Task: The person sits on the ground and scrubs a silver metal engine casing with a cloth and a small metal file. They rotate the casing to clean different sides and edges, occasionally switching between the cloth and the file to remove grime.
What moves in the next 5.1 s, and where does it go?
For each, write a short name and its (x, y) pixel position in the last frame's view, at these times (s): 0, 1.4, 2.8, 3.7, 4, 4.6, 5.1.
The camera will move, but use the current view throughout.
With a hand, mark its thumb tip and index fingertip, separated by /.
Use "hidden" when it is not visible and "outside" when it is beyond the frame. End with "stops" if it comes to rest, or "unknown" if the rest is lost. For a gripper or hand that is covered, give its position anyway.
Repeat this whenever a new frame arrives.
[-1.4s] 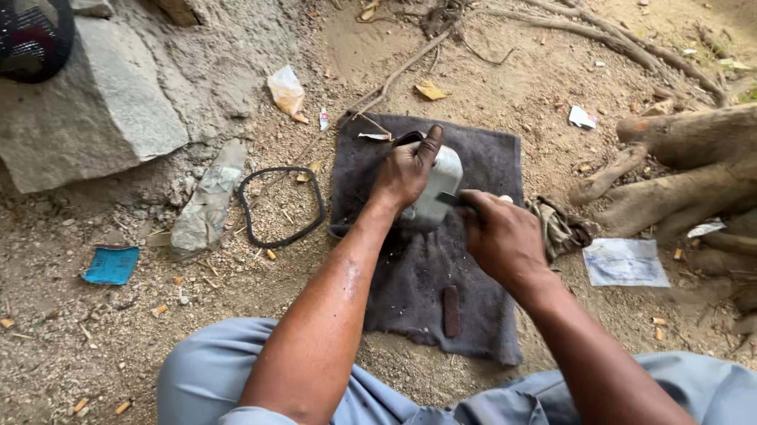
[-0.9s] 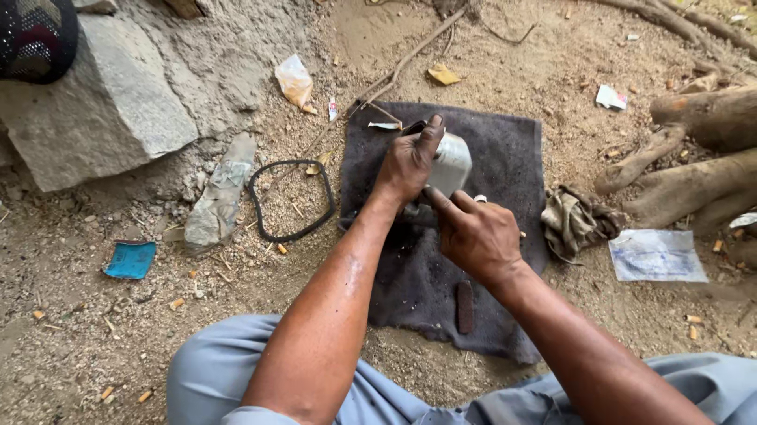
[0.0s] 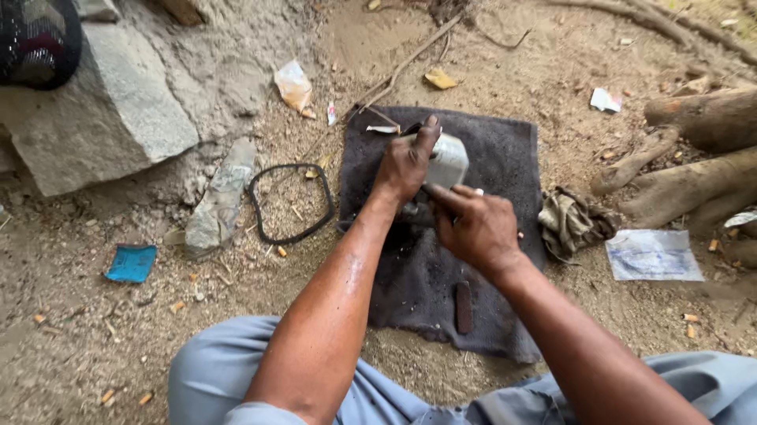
silver metal engine casing: (438, 168) (449, 148) (436, 148) stops
flat metal scraper blade: (426, 191) (573, 182) (557, 173) (547, 175) (523, 182) (492, 187) (576, 176)
left hand: (430, 120)/(445, 138) (467, 158)/(469, 157) (437, 140)/(440, 149) (440, 141)/(443, 152) (438, 141)/(443, 147) (441, 140)/(446, 147) (435, 146)/(442, 156)
right hand: (432, 203)/(430, 191) (652, 159)/(582, 183) (616, 181)/(547, 193) (595, 176)/(536, 184) (569, 178)/(512, 182) (541, 176)/(495, 192) (624, 176)/(557, 180)

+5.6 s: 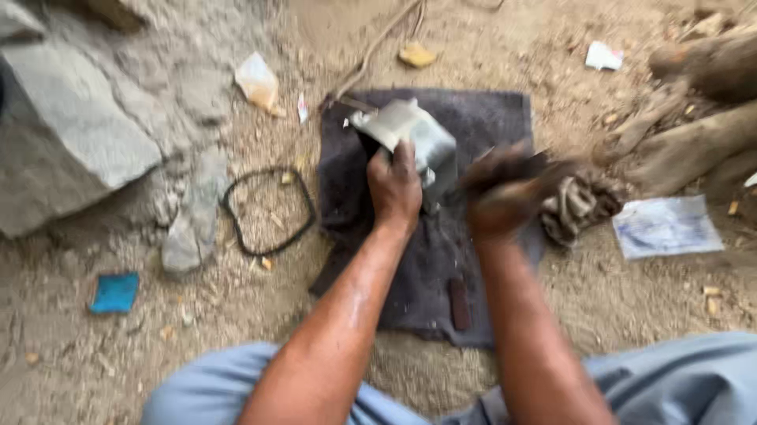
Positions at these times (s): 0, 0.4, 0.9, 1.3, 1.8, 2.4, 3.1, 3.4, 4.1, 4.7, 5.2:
silver metal engine casing: (412, 143) (409, 142) (405, 143) (419, 151) (421, 144) (422, 144) (428, 145) (430, 147) (429, 148) (421, 143) (421, 143)
flat metal scraper blade: (515, 171) (472, 172) (522, 157) (464, 205) (451, 204) (466, 208) (463, 213) (457, 211) (455, 211) stops
left hand: (403, 129)/(415, 135) (406, 132)/(416, 138) (406, 129)/(412, 134) (433, 151)/(409, 104) (451, 179)/(407, 102) (452, 184)/(415, 108) (455, 187)/(439, 122) (455, 185)/(435, 121) (452, 179)/(430, 115) (437, 172)/(419, 113) (431, 163)/(414, 105)
right hand: (573, 174)/(510, 178) (575, 162)/(506, 167) (565, 110)/(532, 151) (459, 214)/(466, 211) (453, 210)/(460, 202) (468, 218)/(475, 191) (456, 218)/(453, 208) (459, 213)/(446, 207) (450, 214)/(444, 203) (447, 217)/(443, 205) (436, 217)/(437, 202)

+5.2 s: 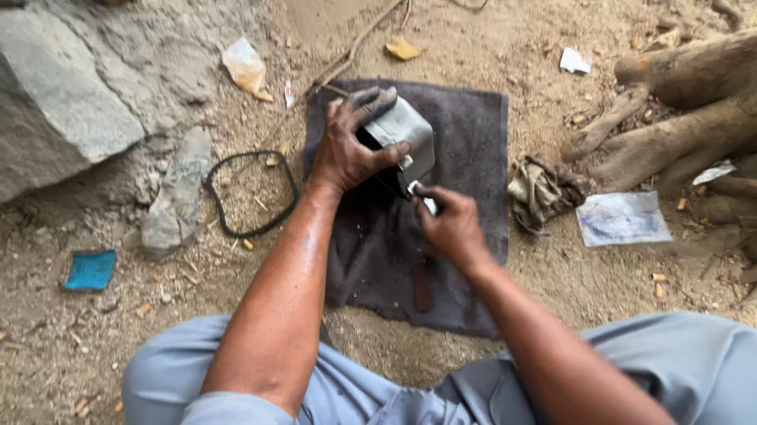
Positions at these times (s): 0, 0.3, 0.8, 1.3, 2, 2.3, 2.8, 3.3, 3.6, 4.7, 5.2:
flat metal scraper blade: (427, 203) (427, 200) (423, 196) (421, 194) (426, 198) (424, 189) (460, 172) (487, 182) (488, 183) (489, 185) (495, 191)
left hand: (406, 151)/(391, 96) (411, 156)/(392, 99) (412, 152)/(396, 97) (404, 148)/(382, 92) (414, 155)/(388, 96) (416, 155)/(387, 97) (421, 143)/(376, 78) (420, 145)/(375, 92) (419, 144)/(376, 94) (418, 145)/(374, 98) (426, 134)/(376, 90)
right hand: (411, 204)/(412, 190) (421, 204)/(415, 192) (418, 202)/(411, 190) (416, 200)/(411, 188) (421, 200)/(414, 193) (420, 192)/(419, 178) (432, 169)/(429, 158) (430, 165)/(429, 153) (430, 166)/(430, 166) (429, 168)/(427, 159) (444, 165)/(437, 155)

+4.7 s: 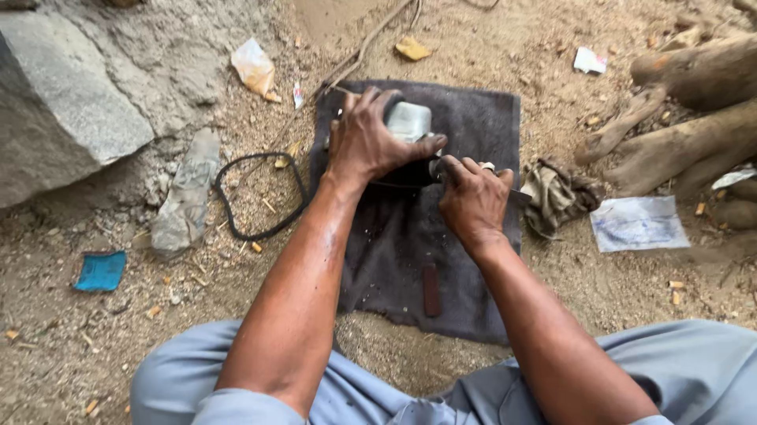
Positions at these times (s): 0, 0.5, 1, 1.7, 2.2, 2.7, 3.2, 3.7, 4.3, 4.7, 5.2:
flat metal scraper blade: (506, 191) (512, 198) (509, 196) (509, 200) (508, 202) (508, 204) (503, 173) (494, 166) (516, 175) (517, 171) (516, 179)
left hand: (436, 150)/(392, 102) (445, 139)/(394, 94) (448, 141)/(391, 96) (448, 139)/(390, 95) (446, 139)/(389, 97) (447, 138)/(385, 97) (439, 137)/(380, 96) (441, 140)/(384, 94) stops
right hand: (446, 173)/(444, 164) (461, 170)/(454, 160) (455, 176)/(449, 161) (451, 164)/(449, 156) (449, 165)/(447, 156) (450, 174)/(449, 158) (459, 159)/(457, 153) (449, 160)/(445, 153) (449, 166)/(448, 162) stops

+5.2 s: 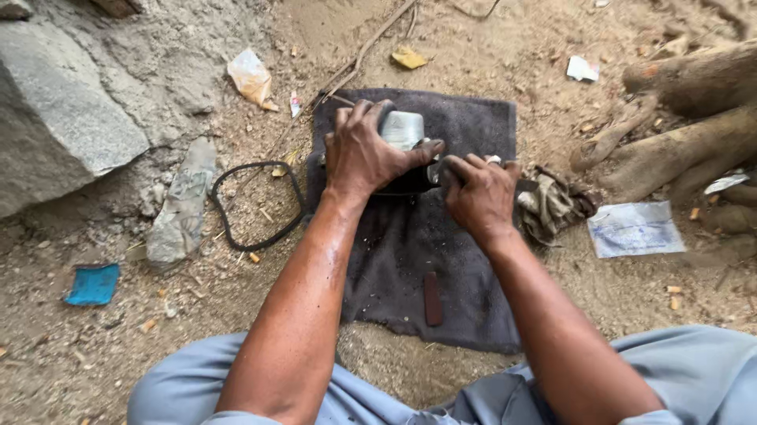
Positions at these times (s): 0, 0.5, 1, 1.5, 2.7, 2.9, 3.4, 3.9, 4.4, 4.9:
flat metal scraper blade: (513, 183) (517, 179) (514, 177) (507, 188) (637, 217) stops
dirty crumpled rag: (554, 205) (554, 205) (554, 205) (554, 205) (494, 208) (492, 186) (524, 162) stops
small reddish-brown file: (432, 300) (432, 300) (432, 300) (432, 300) (432, 300) (432, 300) (455, 248) (465, 247) (489, 170) (467, 149)
dark gray towel: (414, 222) (414, 222) (414, 222) (414, 222) (414, 222) (414, 222) (418, 212) (419, 206) (418, 215) (418, 215)
left hand: (436, 149)/(383, 105) (439, 149)/(386, 104) (443, 151)/(391, 101) (433, 144)/(383, 100) (438, 149)/(388, 104) (436, 149)/(385, 105) (426, 139)/(376, 99) (427, 130)/(376, 93) (430, 133)/(377, 93) (432, 136)/(377, 100)
right hand: (445, 171)/(443, 170) (446, 173)/(443, 166) (447, 172)/(442, 177) (450, 195)/(451, 185) (438, 163)/(441, 152) (472, 127)/(485, 117) (444, 265)/(449, 255) (454, 260)/(468, 236) (487, 176)/(470, 176) (462, 177)/(452, 156)

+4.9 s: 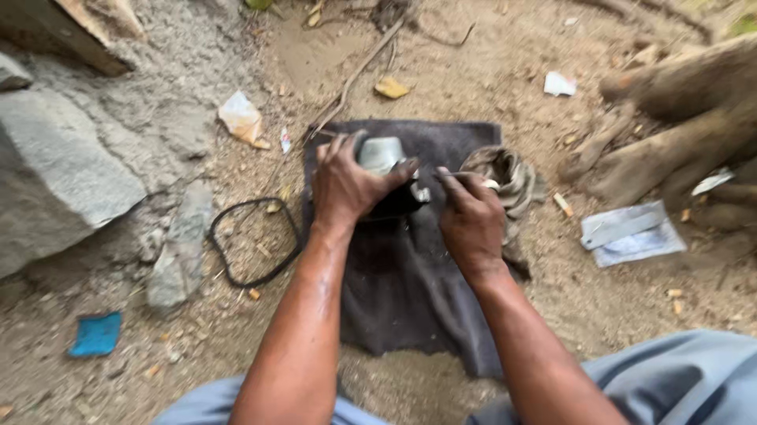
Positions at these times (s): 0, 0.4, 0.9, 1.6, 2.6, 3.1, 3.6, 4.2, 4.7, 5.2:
silver metal engine casing: (380, 169) (375, 161) (381, 168) (374, 162) (377, 173) (374, 166) (402, 184) (408, 191) (402, 213) (403, 216)
small reddish-brown file: (450, 177) (440, 202) (440, 186) (421, 179) (441, 212) (451, 189) (438, 113) (458, 149) (452, 173) (437, 165)
left hand: (415, 162)/(358, 129) (411, 163)/(355, 125) (413, 167)/(356, 131) (410, 166)/(359, 128) (408, 174)/(357, 132) (387, 160)/(347, 131) (409, 190)/(378, 161) (420, 176)/(373, 122) (379, 163)/(398, 148) (385, 166)/(402, 150)
right hand: (448, 198)/(437, 179) (449, 211)/(430, 187) (450, 204)/(432, 181) (425, 182)/(426, 174) (438, 198)/(442, 191) (445, 182)/(441, 180) (439, 108)/(431, 109) (447, 158)/(447, 153) (443, 176)/(441, 171) (423, 165)/(419, 152)

